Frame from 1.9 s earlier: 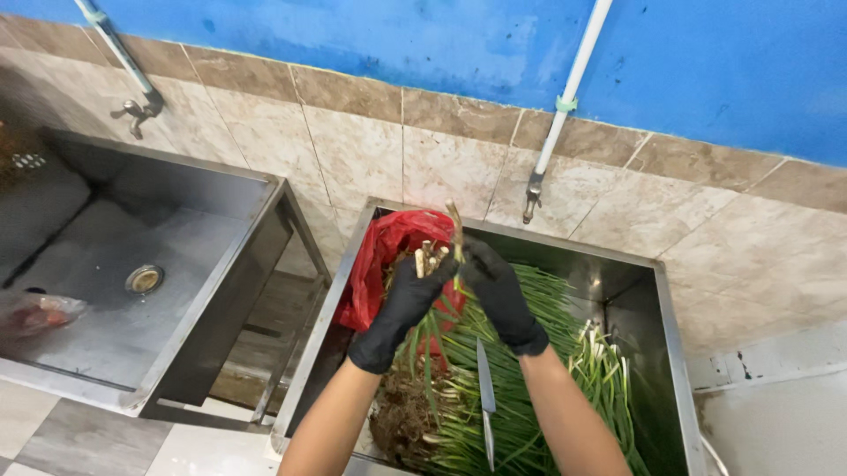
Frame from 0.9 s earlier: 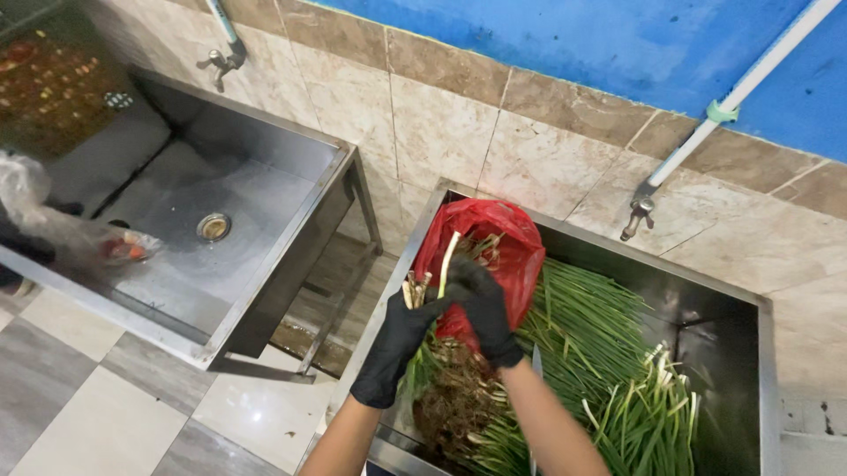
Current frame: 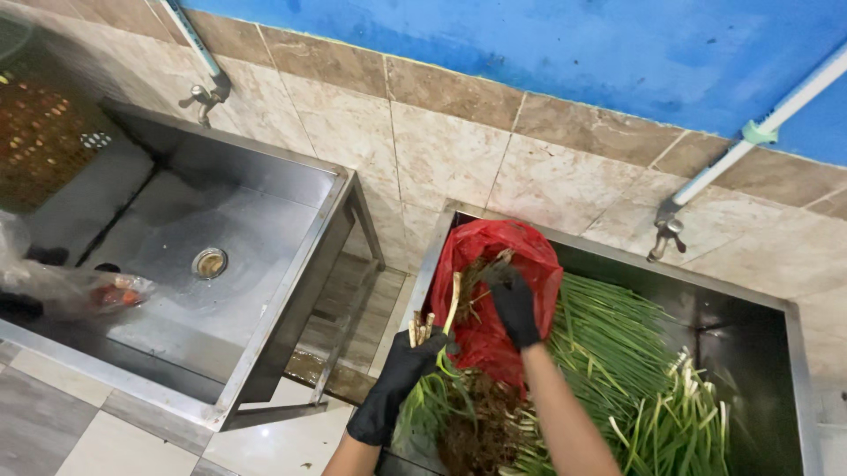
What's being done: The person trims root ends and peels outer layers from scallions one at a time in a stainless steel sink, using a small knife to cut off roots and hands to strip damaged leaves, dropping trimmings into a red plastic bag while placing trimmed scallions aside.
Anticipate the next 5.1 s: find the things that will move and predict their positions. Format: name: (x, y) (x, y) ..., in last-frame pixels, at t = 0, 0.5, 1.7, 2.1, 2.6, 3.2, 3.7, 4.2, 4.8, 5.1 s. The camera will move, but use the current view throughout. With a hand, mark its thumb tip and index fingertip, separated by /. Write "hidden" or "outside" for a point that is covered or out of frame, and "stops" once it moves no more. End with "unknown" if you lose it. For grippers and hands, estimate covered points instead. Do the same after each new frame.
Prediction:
bunch of scallions: (423, 370) (425, 368) (424, 368) (428, 368) (421, 368) (415, 332) (475, 348) (451, 363) (392, 385) (408, 354)
scallion: (450, 321) (449, 320) (452, 321) (461, 320) (452, 321) (450, 293) (512, 300) (495, 325) (400, 326) (433, 291)
left hand: (442, 336)/(446, 340) (444, 339)/(445, 339) (444, 333)/(443, 337) (451, 341)/(450, 347) (442, 338)/(441, 344) (438, 286)/(434, 286) (515, 313)/(513, 304) (486, 340)/(481, 336) (398, 332)/(401, 338) (435, 304)/(433, 298)
right hand: (492, 277)/(490, 269) (473, 298)/(468, 295) (492, 265)/(492, 256) (492, 281)/(486, 274) (492, 271)/(486, 267) (507, 309)/(486, 284) (527, 334)/(534, 322) (582, 264)/(575, 269) (494, 237)/(499, 224) (465, 300)/(442, 291)

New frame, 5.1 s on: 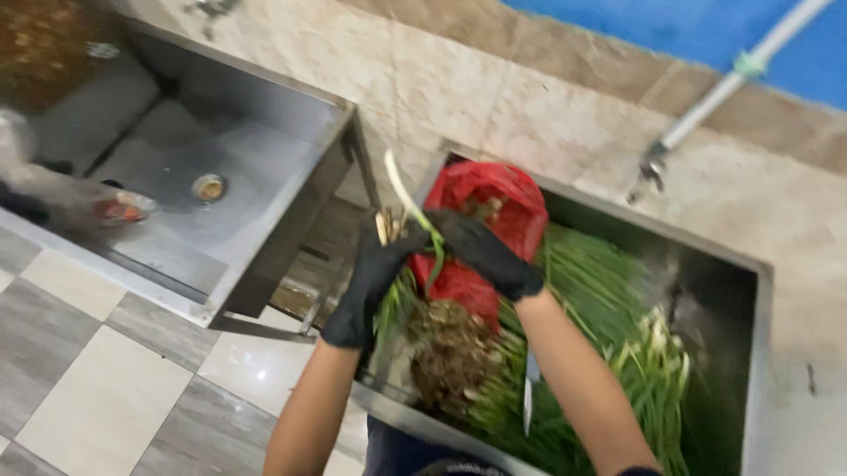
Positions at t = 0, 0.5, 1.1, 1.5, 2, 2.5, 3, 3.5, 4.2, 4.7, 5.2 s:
bunch of scallions: (392, 278) (437, 270) (513, 281) (458, 291) (452, 275) (488, 262) (426, 275) (416, 267) (436, 264) (397, 269) (434, 291)
scallion: (422, 221) (658, 235) hidden hidden hidden hidden hidden hidden hidden hidden hidden
scallion: hidden hidden hidden (577, 235) (596, 221) (535, 237) (455, 252) (442, 235) (463, 221) (427, 227) (502, 269)
left hand: (422, 232)/(421, 228) (444, 211)/(460, 202) (532, 243)/(547, 238) (471, 230)/(490, 220) (505, 222)/(517, 207) (538, 237)/(538, 230) (459, 243)/(456, 249) (438, 214)/(437, 223) (450, 194)/(456, 195) (417, 207)/(423, 200) (482, 287)/(483, 270)
right hand: (452, 233)/(432, 225) (664, 253)/(640, 235) (557, 307)/(562, 288) (591, 229)/(581, 224) (620, 195)/(597, 188) (550, 236)/(546, 226) (659, 157)/(645, 160) (486, 252)/(454, 261) (498, 303)/(499, 283) (536, 248)/(531, 232) (525, 267)/(520, 253)

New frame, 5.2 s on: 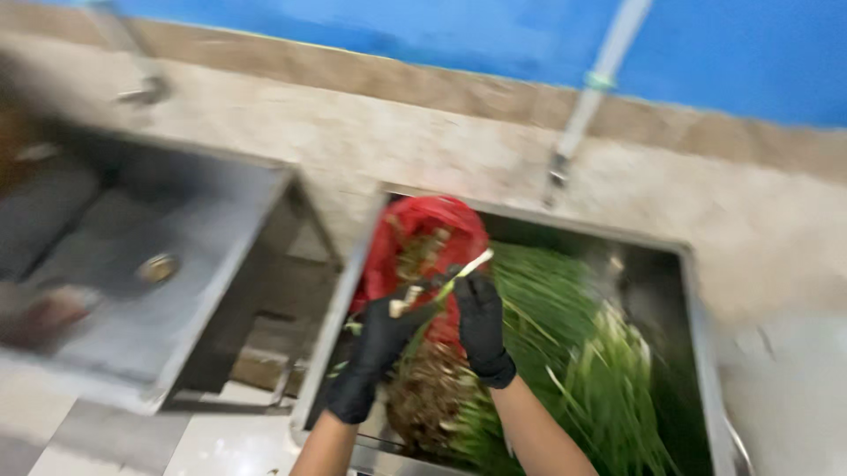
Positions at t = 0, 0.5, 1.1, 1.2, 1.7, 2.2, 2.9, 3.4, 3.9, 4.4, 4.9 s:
bunch of scallions: (384, 324) (439, 354) (430, 341) (428, 335) (451, 290) (437, 252) (447, 283) (408, 308) (372, 326) (384, 309) (390, 312)
scallion: hidden hidden (492, 306) (496, 304) (494, 259) (482, 220) (483, 240) (433, 268) (396, 294) (408, 272) (423, 282)
left hand: (427, 311)/(427, 295) (458, 323)/(471, 324) (454, 297)/(470, 291) (448, 285)/(459, 292) (500, 252)/(495, 250) (492, 203)/(486, 200) (476, 255)/(472, 250) (434, 272)/(429, 275) (394, 297)/(397, 295) (412, 284)/(411, 286) (417, 293)/(419, 296)
right hand: (463, 285)/(457, 274) (568, 334)/(562, 316) (500, 269)/(492, 261) (497, 265)/(485, 260) (513, 229)/(488, 213) (495, 239)/(471, 230) (477, 235)/(479, 222) (464, 231)/(462, 238) (432, 261)/(442, 243) (408, 265)/(406, 263) (441, 256)/(434, 264)

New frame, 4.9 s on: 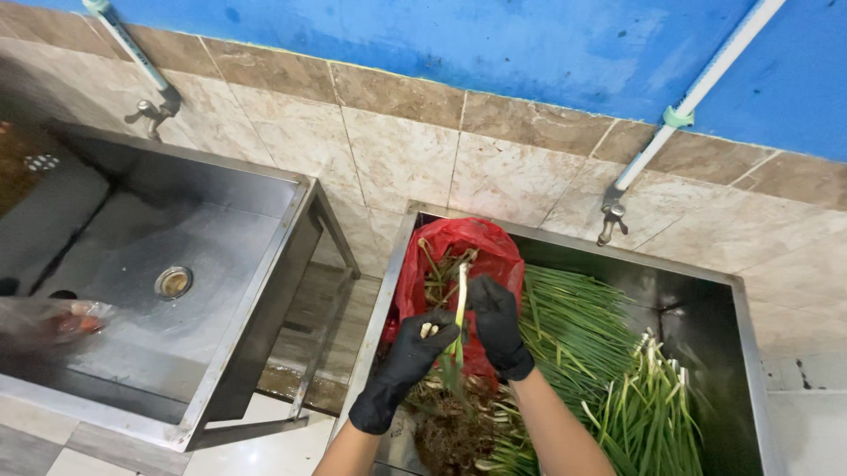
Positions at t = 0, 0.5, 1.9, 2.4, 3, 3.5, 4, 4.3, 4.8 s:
bunch of scallions: (426, 350) (413, 352) (475, 336) (440, 332) (436, 328) (433, 322) (405, 330) (406, 324) (416, 326)
scallion: (461, 317) (442, 321) hidden hidden hidden hidden hidden hidden hidden
scallion: hidden hidden (495, 323) (493, 303) (462, 308) (455, 312) (428, 325) (431, 325) (438, 326)
left hand: (455, 330)/(457, 333) (438, 328)/(443, 327) (489, 318)/(502, 290) (469, 326)/(467, 311) (465, 327)/(466, 321) (452, 319)/(454, 315) (424, 315)/(430, 320) (423, 311)/(433, 318) (433, 316)/(441, 318)
right hand: (479, 288)/(471, 296) (460, 304)/(450, 293) (489, 338)/(476, 326) (496, 320)/(495, 296) (469, 314)/(469, 306) (474, 283)/(472, 288) (532, 232)/(531, 230) (454, 285)/(452, 269) (454, 280)/(449, 285)

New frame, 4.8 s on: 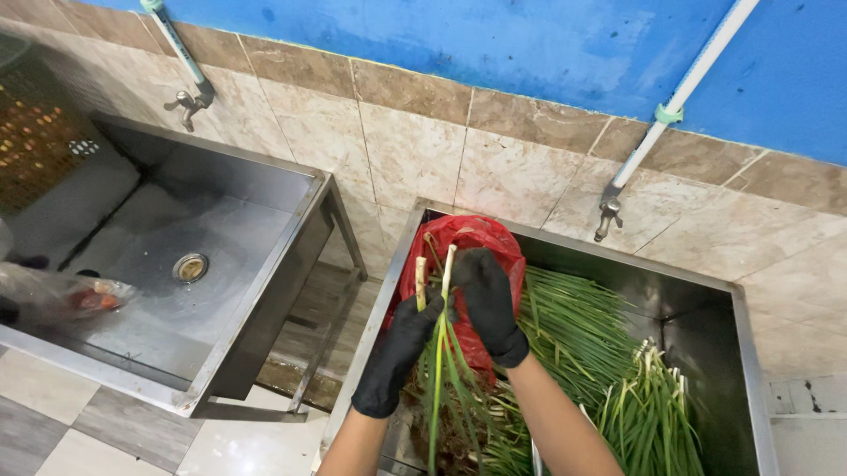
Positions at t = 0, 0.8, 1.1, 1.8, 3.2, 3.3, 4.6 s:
bunch of scallions: (422, 311) (429, 311) (428, 299) (407, 285) (408, 330) (438, 316) (467, 231)
scallion: (443, 311) (453, 312) (458, 301) (434, 286) (433, 322) (473, 337) hidden
left hand: (440, 302)/(447, 305) (448, 300)/(458, 313) (455, 293)/(460, 293) (437, 280)/(438, 281) (431, 324)/(434, 320) (462, 309)/(466, 303) (469, 228)/(478, 220)
right hand: (461, 266)/(456, 270) (460, 261)/(472, 269) (461, 246)/(462, 245) (488, 279)/(479, 272) (440, 356)/(440, 333) (478, 350)/(476, 342) (491, 241)/(479, 231)

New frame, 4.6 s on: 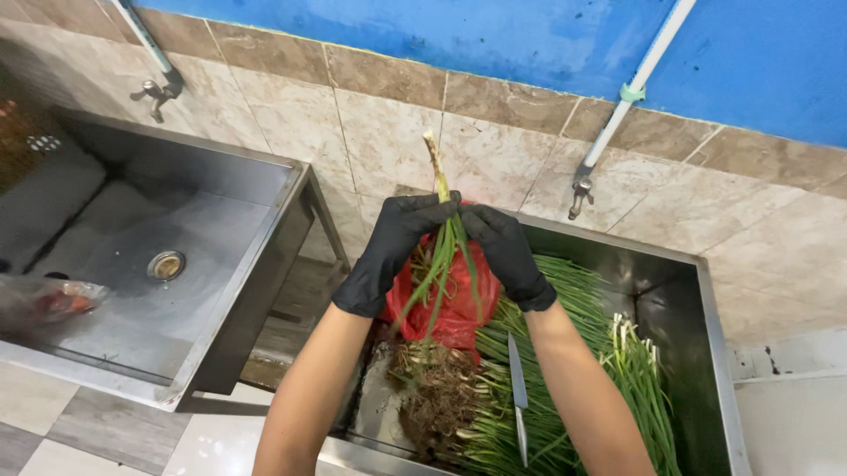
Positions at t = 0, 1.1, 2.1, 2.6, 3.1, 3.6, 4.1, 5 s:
bunch of scallions: (445, 212) (448, 224) (381, 274) (431, 252) (480, 249) (484, 260) (642, 396) hidden
scallion: hidden hidden hidden hidden (496, 264) (493, 267) (649, 402) hidden
handful of scallions with muddy roots: hidden hidden hidden hidden hidden hidden (485, 422) (463, 421)
left hand: (447, 208)/(455, 200) (440, 223)/(448, 220) (380, 263)/(389, 263) (430, 246)/(435, 241) (492, 234)/(500, 234) (493, 238)/(499, 235) (414, 390)/(418, 386) (440, 401)/(443, 388)
right hand: (468, 221)/(457, 213) (458, 229)/(465, 219) (477, 205)/(479, 193) (423, 275)/(417, 247) (493, 265)/(474, 271) (494, 280)/(476, 284) (602, 409)/(601, 392) (467, 421)/(465, 401)

